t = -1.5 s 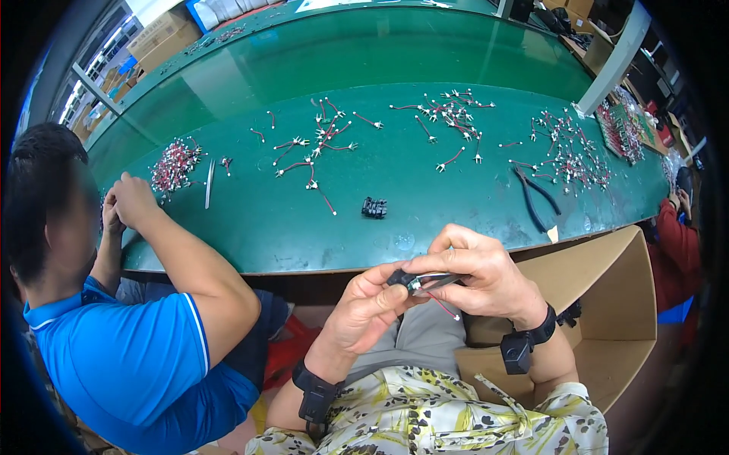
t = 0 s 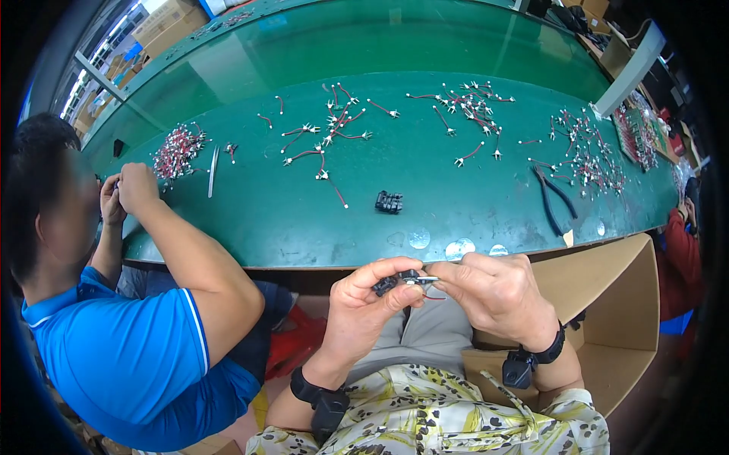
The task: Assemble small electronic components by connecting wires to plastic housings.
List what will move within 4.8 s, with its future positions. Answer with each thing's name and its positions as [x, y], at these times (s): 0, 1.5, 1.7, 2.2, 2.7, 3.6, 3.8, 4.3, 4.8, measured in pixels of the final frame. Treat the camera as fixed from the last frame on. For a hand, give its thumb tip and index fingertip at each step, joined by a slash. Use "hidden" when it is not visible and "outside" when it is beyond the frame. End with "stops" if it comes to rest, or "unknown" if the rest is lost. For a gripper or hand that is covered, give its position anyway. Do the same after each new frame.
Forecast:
metal tweezers: [428, 279] [431, 270] [428, 266] [451, 241] [475, 158] [456, 267] [455, 272] [455, 275] [443, 285]
black plastic housing: [408, 276] [413, 270] [412, 267] [286, 186] [256, 189] stops
black plastic housing: hidden hidden hidden [295, 228] [412, 262] [400, 261] [400, 265] [407, 275] [417, 283]
red wire with white connectors: [433, 297] hidden hidden [301, 198] [271, 196] stops
red wire with white connectors: [470, 155] [470, 155] [470, 155] [470, 155] [466, 158] [438, 272] [437, 277] [441, 277] [434, 285]
left hand: [413, 290]/[415, 260] [421, 282]/[421, 259] [418, 275]/[416, 255] [325, 208]/[275, 176] [393, 248]/[423, 239] [413, 281]/[401, 237] [410, 284]/[401, 244] [414, 293]/[409, 255] [422, 299]/[420, 265]
right hand: [444, 284]/[438, 271] [441, 279]/[434, 265] [437, 277]/[432, 262] [442, 254]/[442, 235] [471, 166]/[468, 149] [440, 282]/[440, 263] [438, 285]/[435, 265] [443, 281]/[440, 267] [447, 289]/[441, 276]

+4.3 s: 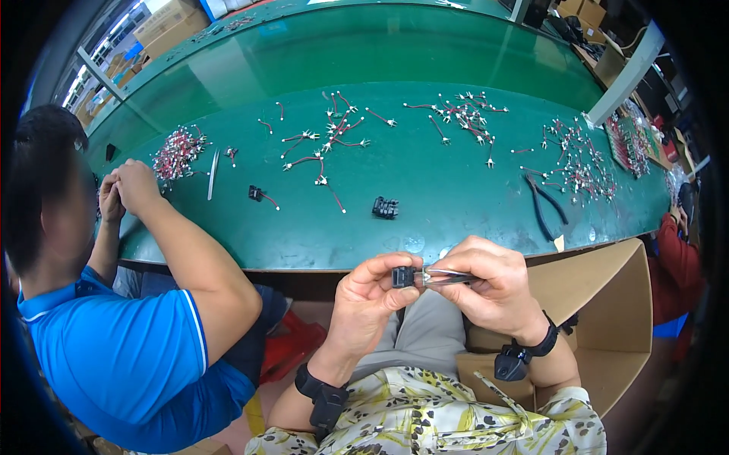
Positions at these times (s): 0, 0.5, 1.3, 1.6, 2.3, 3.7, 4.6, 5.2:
metal tweezers: [449, 276] [436, 286] [447, 274] [444, 276] [449, 277] [418, 257] [413, 266] [415, 268]
black plastic housing: [402, 276] [412, 285] [407, 282] [414, 288] [425, 277] [400, 256] [404, 266] [401, 266]
red wire with white connectors: [435, 278] [428, 286] [427, 291] [445, 302] [407, 306] hidden hidden hidden
left hand: [409, 294]/[404, 258] [417, 301]/[415, 268] [411, 303]/[415, 267] [409, 298]/[426, 272] [399, 276]/[416, 266] [408, 265]/[402, 243] [409, 274]/[409, 253] [406, 277]/[403, 251]
right hand: [437, 283]/[434, 269] [441, 290]/[435, 278] [441, 285]/[437, 266] [428, 300]/[417, 265] [430, 290]/[418, 266] [426, 267]/[424, 252] [427, 270]/[426, 260] [428, 274]/[424, 261]

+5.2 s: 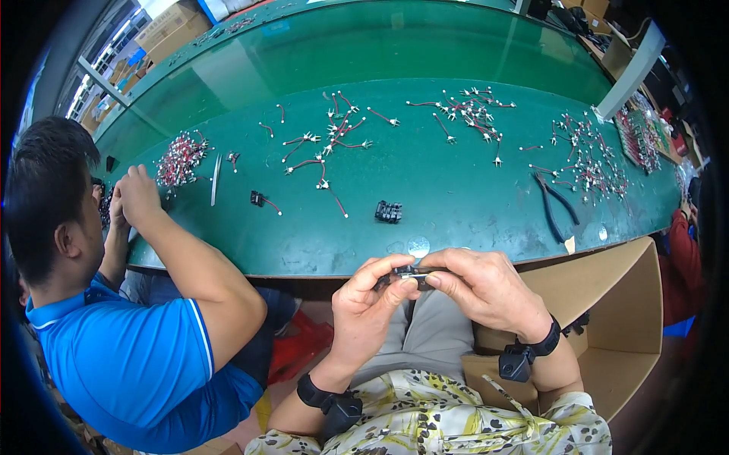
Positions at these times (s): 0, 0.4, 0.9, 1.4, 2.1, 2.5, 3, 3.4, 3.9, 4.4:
metal tweezers: [419, 274] [417, 273] [419, 273] [412, 272] [415, 272] [417, 270] [416, 262] [432, 253] [419, 270] [420, 256]
black plastic housing: [404, 272] [404, 274] [401, 271] [400, 272] [399, 269] [400, 268] [399, 262] [394, 254] [405, 271] [401, 256]
left hand: [410, 283]/[407, 257] [409, 284]/[409, 261] [408, 282]/[403, 255] [407, 279]/[403, 259] [404, 278]/[401, 252] [405, 277]/[402, 253] [407, 268]/[403, 248] [402, 262]/[393, 239] [411, 282]/[408, 259] [405, 268]/[396, 240]
right hand: [432, 281]/[428, 266] [430, 278]/[427, 267] [430, 279]/[423, 267] [425, 278]/[422, 267] [434, 277]/[433, 267] [435, 276]/[433, 264] [428, 270]/[425, 257] [442, 260]/[440, 245] [431, 276]/[428, 264] [427, 263]/[425, 256]

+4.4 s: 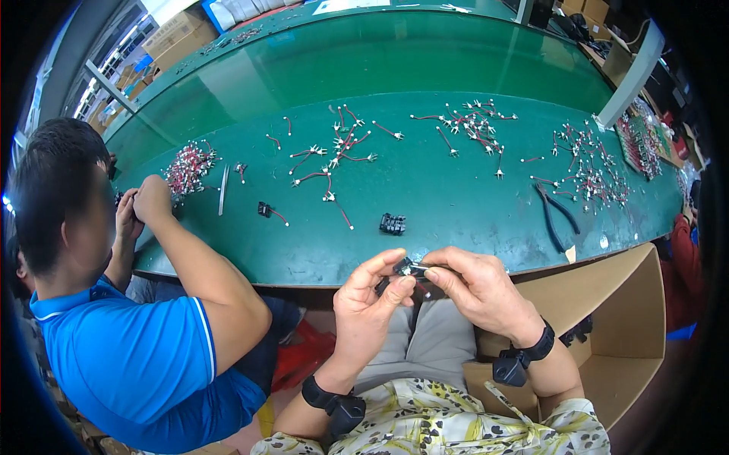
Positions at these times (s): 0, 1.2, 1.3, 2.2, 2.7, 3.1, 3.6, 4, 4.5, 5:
metal tweezers: [424, 267] [425, 251] [420, 253] [414, 252] [447, 267] [455, 268] [470, 253] [482, 163] [446, 131] [362, 35]
black plastic housing: [406, 267] [308, 239] stops
black plastic housing: hidden hidden hidden hidden [405, 267] [424, 278] [408, 283] [403, 275] stops
red wire with white connectors: [423, 288] [324, 225] stops
left hand: [409, 280]/[401, 253] [300, 283]/[307, 230] [309, 275]/[316, 221] [301, 250]/[293, 206] [373, 238]/[412, 219] [398, 266]/[426, 241] [403, 292]/[409, 270] [406, 288]/[405, 259] [413, 283]/[412, 257] [407, 280]/[386, 223]
right hand: [431, 275]/[429, 267] [431, 263]/[434, 249] [429, 265]/[431, 251] [429, 266]/[430, 247] [429, 276]/[426, 248] [432, 282]/[428, 267] [448, 264]/[444, 259] [471, 172]/[476, 165] [453, 132]/[461, 135] [371, 56]/[366, 14]

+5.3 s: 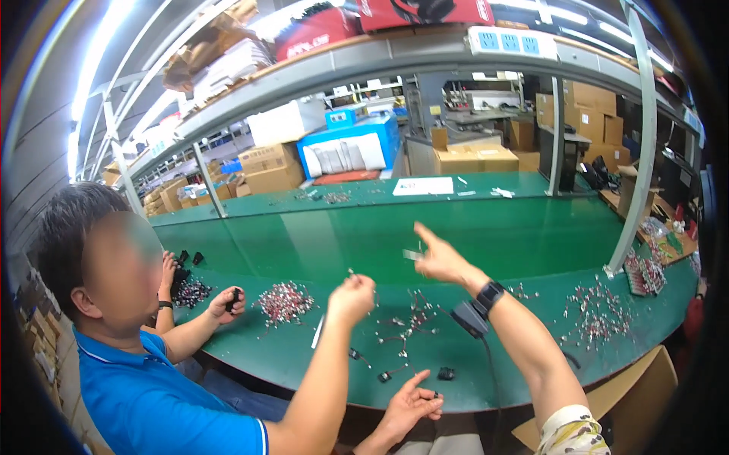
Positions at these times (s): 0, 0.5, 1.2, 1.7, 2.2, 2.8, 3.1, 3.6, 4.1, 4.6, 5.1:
metal tweezers: [413, 255] [477, 367] [496, 388] [490, 404] [487, 413] [477, 408] [478, 397] [475, 398] [459, 405] stops
black plastic housing: [435, 396] [431, 387] [449, 395] [447, 402] [453, 408] [452, 411] [451, 404] [454, 407] [446, 405] stops
red wire with white connectors: hidden [456, 378] [473, 395] [479, 402] [478, 406] [471, 403] [449, 419] [460, 422] stops
left hand: [437, 402]/[426, 373] [434, 394]/[435, 379] [452, 404]/[449, 385] [452, 412]/[445, 391] [453, 418]/[453, 397] [453, 422]/[454, 402] [446, 412]/[450, 392] [453, 412]/[456, 395] [445, 411]/[450, 396] stops
right hand: [423, 262]/[422, 224] [459, 377]/[456, 377] [472, 398]/[467, 393] [469, 409]/[465, 399] [468, 411]/[466, 402] [468, 413]/[463, 404] [470, 403]/[469, 393] [462, 406]/[463, 395] [465, 409]/[466, 403] stops

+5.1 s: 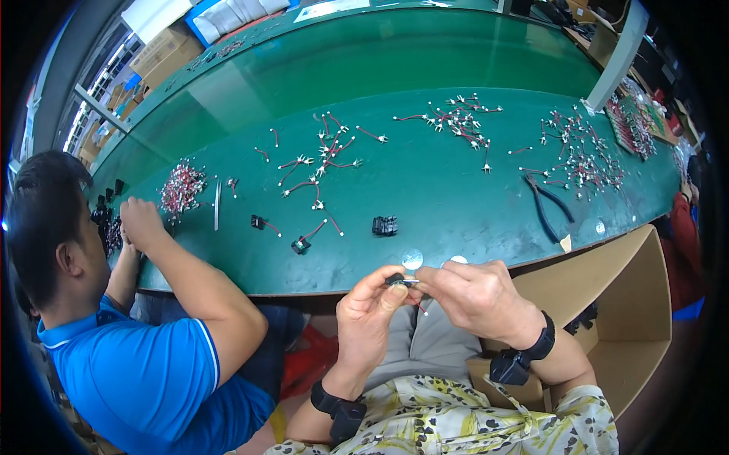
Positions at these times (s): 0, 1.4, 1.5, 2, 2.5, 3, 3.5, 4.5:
metal tweezers: [412, 281] [411, 280] [412, 275] [418, 278] [409, 286] [407, 285] [418, 274] [408, 221]
black plastic housing: [395, 280] [396, 282] [397, 278] [388, 283] [400, 287] [400, 288] [381, 276] [291, 232]
red wire with white connectors: [418, 304] hidden hidden hidden hidden hidden hidden [294, 250]
left hand: [400, 286]/[401, 266] [404, 290]/[400, 269] [404, 285]/[399, 264] [391, 294]/[388, 267] [400, 297]/[401, 277] [400, 296]/[399, 275] [384, 286]/[374, 263] [369, 252]/[359, 219]
right hand: [434, 287]/[423, 274] [426, 286]/[423, 276] [424, 281]/[423, 271] [420, 290]/[418, 271] [420, 292]/[416, 278] [417, 291]/[418, 282] [419, 282]/[418, 270] [397, 238]/[398, 213]

